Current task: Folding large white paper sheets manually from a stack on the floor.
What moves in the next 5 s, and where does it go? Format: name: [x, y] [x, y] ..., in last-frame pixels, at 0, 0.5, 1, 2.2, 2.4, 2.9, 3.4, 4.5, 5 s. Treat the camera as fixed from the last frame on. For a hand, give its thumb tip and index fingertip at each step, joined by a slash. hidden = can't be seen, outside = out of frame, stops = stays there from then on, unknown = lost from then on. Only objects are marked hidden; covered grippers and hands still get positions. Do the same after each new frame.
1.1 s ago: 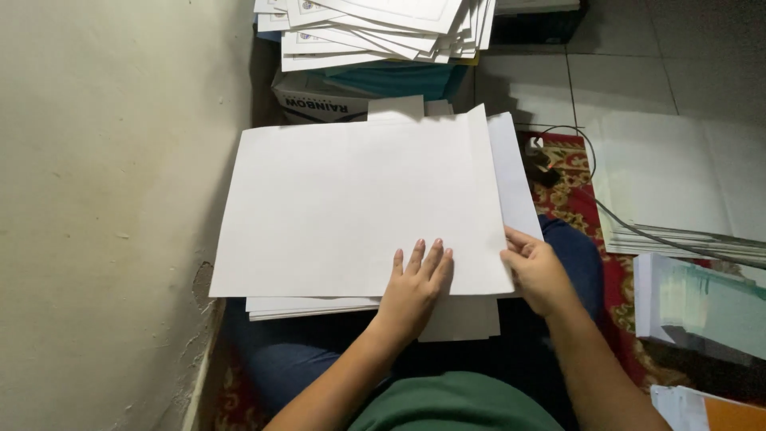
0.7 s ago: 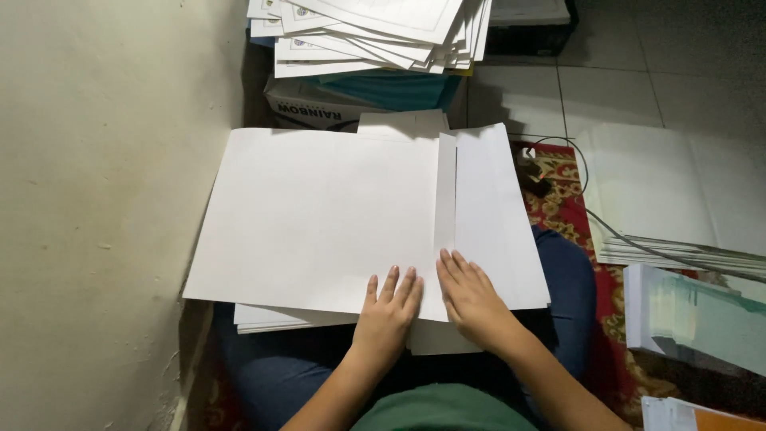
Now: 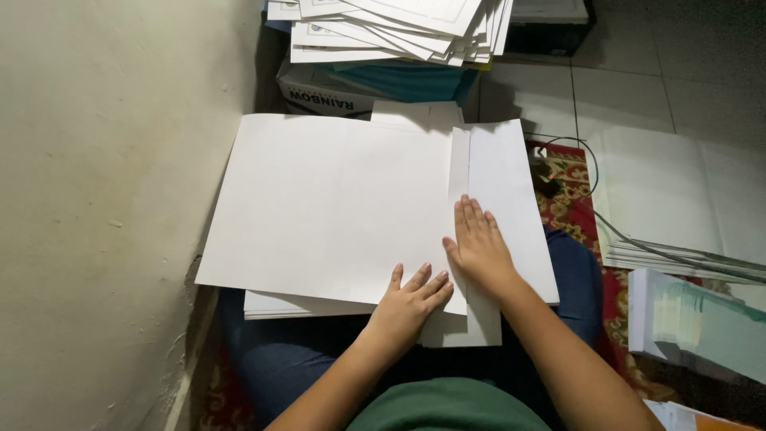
large white paper sheet: [342, 208] [342, 207] [344, 206] [401, 222] [399, 211] [399, 226] [402, 220] [402, 225] [402, 227]
left hand: [419, 313]/[451, 284] [420, 308]/[449, 284] [417, 317]/[451, 283] [281, 221]/[276, 223] [285, 198]/[278, 187] [349, 219]/[331, 198] [372, 209]/[355, 184] [394, 196]/[382, 169] [334, 220]/[311, 198]
right hand: [445, 237]/[459, 202] [445, 206]/[458, 175] [448, 171]/[461, 143] [518, 186]/[512, 178] [498, 203]/[501, 185] [482, 221]/[486, 208] [393, 202]/[407, 170] [394, 200]/[400, 169] [465, 203]/[482, 176]

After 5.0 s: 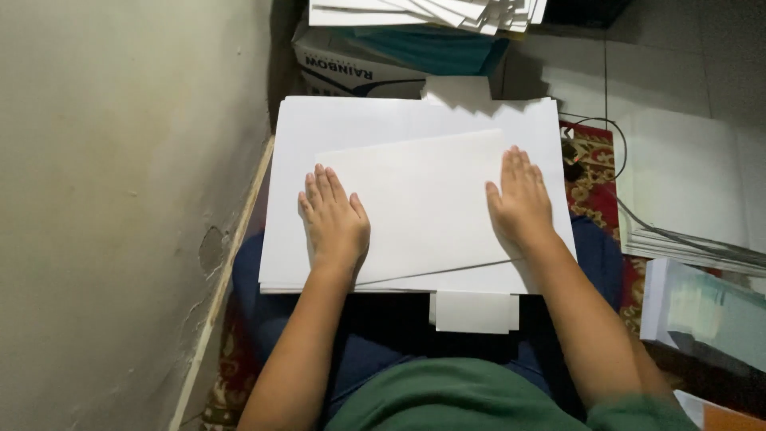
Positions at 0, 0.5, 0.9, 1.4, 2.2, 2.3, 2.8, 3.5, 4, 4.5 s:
left hand: [352, 196]/[329, 173] [406, 182]/[395, 153] [379, 163]/[362, 140] [344, 189]/[317, 168] [346, 186]/[316, 167] [346, 187]/[316, 167] [433, 194]/[430, 165] [345, 199]/[325, 173] stops
right hand: [488, 183]/[507, 156] [445, 178]/[457, 149] [446, 154]/[463, 127] [495, 212]/[510, 185] [437, 159]/[458, 131] [461, 167]/[484, 140] [482, 213]/[504, 185] [474, 206]/[501, 179] [384, 172]/[403, 140] [487, 229]/[521, 209]

